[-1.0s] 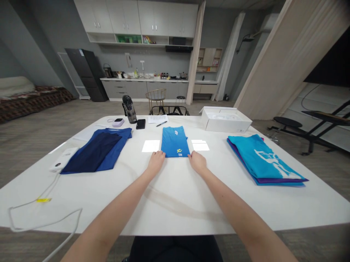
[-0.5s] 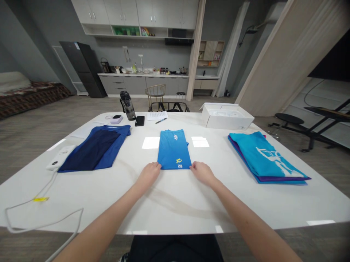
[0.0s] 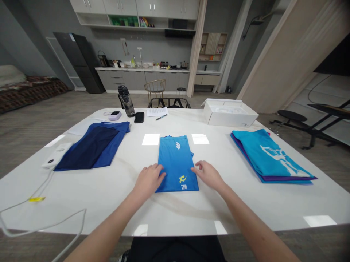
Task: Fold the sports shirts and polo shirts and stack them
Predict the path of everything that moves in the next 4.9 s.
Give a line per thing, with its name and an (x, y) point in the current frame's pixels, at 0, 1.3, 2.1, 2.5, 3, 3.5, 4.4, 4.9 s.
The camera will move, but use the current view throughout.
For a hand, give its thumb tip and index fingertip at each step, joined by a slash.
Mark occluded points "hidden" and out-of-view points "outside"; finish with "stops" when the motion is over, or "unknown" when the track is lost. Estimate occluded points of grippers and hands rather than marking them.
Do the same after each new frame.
bright blue sports shirt with yellow logo: (177, 162) (177, 161) (220, 168) (330, 189) outside (266, 156) (270, 153) (270, 153)
right hand: (193, 168)/(196, 167) (185, 142)/(182, 139) (242, 149)/(236, 151) outside outside (267, 137)/(266, 134) (220, 138)/(218, 138) (152, 142)/(151, 142)

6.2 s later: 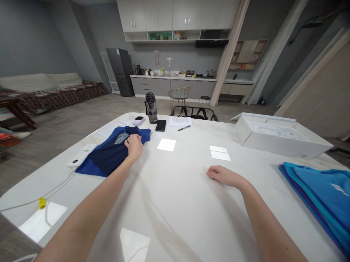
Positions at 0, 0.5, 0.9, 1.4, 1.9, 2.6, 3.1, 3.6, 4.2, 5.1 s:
navy shirt with patterned shoulders: (114, 153) (205, 172) (216, 184) (224, 197) (219, 191) (200, 188) (204, 186) (215, 187) (226, 190) (206, 193)
left hand: (139, 138)/(139, 138) (227, 199)/(227, 204) (189, 152)/(182, 147) (213, 160)/(210, 152) (193, 159)/(189, 150) (187, 158)/(188, 162) (193, 156)/(196, 153) (220, 182)/(222, 174) (224, 193)/(220, 191) (191, 174)/(186, 163)
right hand: (206, 175)/(209, 178) (216, 168)/(215, 165) (209, 186)/(206, 176) (209, 218)/(206, 209) (207, 171)/(209, 173) (186, 153)/(191, 151) (219, 141)/(220, 143) (232, 160)/(232, 159) (257, 185)/(243, 171) (233, 148)/(231, 147)

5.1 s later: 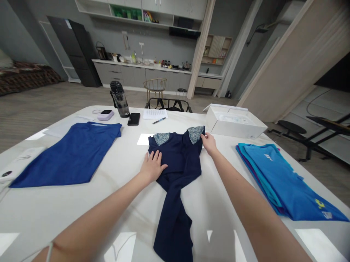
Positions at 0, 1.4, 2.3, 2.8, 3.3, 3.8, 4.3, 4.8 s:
navy shirt with patterned shoulders: (175, 178) (166, 162) (170, 160) (170, 159) (169, 159) (176, 154) (174, 163) (177, 166)
left hand: (166, 164)/(162, 154) (151, 142)/(145, 137) (161, 138)/(158, 133) (172, 153)/(174, 150) (174, 156)/(175, 149) (171, 157)/(172, 150) (181, 191)/(178, 178) (175, 201)/(174, 186)
right hand: (202, 135)/(201, 135) (184, 147)/(184, 143) (185, 139)/(189, 134) (186, 137)/(189, 133) (180, 160)/(175, 152) (200, 177)/(195, 178) (182, 178)/(182, 174) (187, 202)/(188, 181)

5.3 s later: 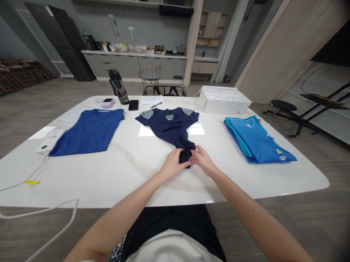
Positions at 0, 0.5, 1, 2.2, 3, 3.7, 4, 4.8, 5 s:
navy shirt with patterned shoulders: (173, 132) (174, 140) (173, 146) (169, 151) (171, 151) (172, 146) (174, 145) (169, 134) (162, 135)
left hand: (188, 163)/(185, 151) (160, 168)/(160, 167) (152, 184)/(158, 186) (166, 163)/(166, 151) (157, 120)/(152, 116) (166, 109)/(166, 107) (179, 108)/(178, 107) (172, 98)/(172, 97) unknown
right hand: (190, 149)/(192, 149) (211, 166)/(210, 161) (195, 176)/(188, 168) (187, 165)/(184, 154) (185, 117)/(188, 116) (194, 113)/(199, 114) (197, 114)/(200, 116) (171, 96)/(175, 100) (156, 98)/(159, 102)

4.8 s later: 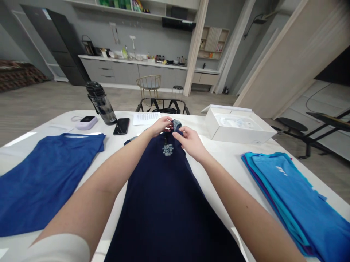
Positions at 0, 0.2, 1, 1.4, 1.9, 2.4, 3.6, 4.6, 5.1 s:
navy shirt with patterned shoulders: (167, 189) (154, 196) (155, 205) (156, 220) (156, 230) (152, 254) (150, 242) (159, 201) (157, 191)
right hand: (172, 133)/(178, 136) (150, 130)/(154, 133) (168, 168)/(169, 164) (173, 192)/(172, 179) (192, 259)/(188, 246) outside outside (144, 139)/(140, 133) (145, 135)/(143, 134)

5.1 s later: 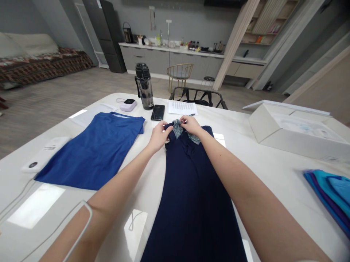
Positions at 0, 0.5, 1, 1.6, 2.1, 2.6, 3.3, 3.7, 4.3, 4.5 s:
navy shirt with patterned shoulders: (192, 186) (201, 189) (201, 196) (203, 221) (205, 228) (211, 233) (220, 233) (221, 230) (212, 210) (212, 212)
left hand: (173, 127)/(169, 128) (213, 133)/(213, 133) (205, 160)/(207, 152) (191, 201)/(189, 190) (181, 216)/(176, 208) (183, 261)/(178, 253) outside outside (223, 229)/(218, 198) (225, 232)/(220, 198)
right hand: (182, 125)/(180, 123) (208, 130)/(205, 126) (209, 145)/(210, 139) (200, 187)/(195, 181) (189, 209)/(181, 202) (193, 213)/(184, 204) (222, 244)/(206, 232) (222, 235)/(211, 225) (212, 143)/(214, 144) (216, 135)/(216, 135)

